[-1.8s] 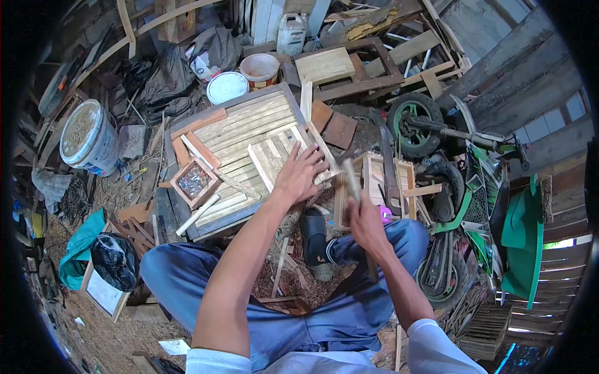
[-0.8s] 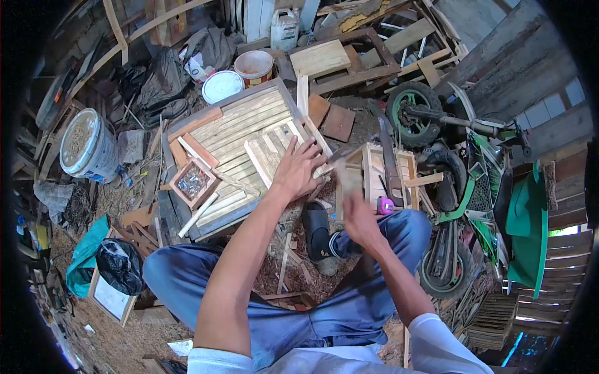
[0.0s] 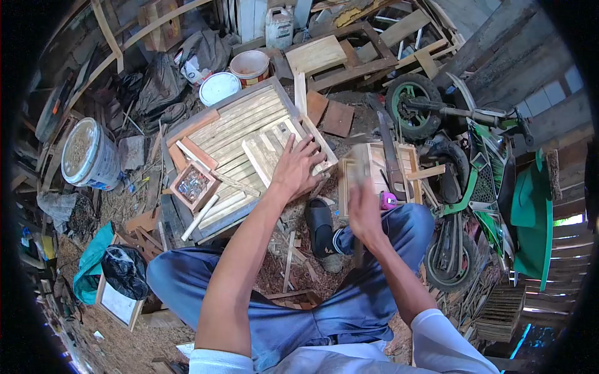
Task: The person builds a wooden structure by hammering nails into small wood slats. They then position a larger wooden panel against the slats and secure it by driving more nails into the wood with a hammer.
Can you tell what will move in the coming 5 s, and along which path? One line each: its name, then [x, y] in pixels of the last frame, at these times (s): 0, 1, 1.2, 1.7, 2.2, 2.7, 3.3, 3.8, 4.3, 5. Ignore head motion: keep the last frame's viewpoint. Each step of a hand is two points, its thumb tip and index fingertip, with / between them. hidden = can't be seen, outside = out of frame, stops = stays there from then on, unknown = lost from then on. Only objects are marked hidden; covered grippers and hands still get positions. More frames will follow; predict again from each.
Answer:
wooden-handled claw hammer: [360, 199] [356, 203] [352, 205] [356, 201] [364, 199] [357, 207] [365, 204] [349, 203] stops
right hand: [346, 192]/[352, 193] [348, 191]/[353, 192] [346, 191]/[352, 193] [349, 187]/[354, 190] [355, 183]/[358, 187] [347, 188]/[347, 200] [353, 184]/[353, 192] [343, 195]/[350, 194] stops

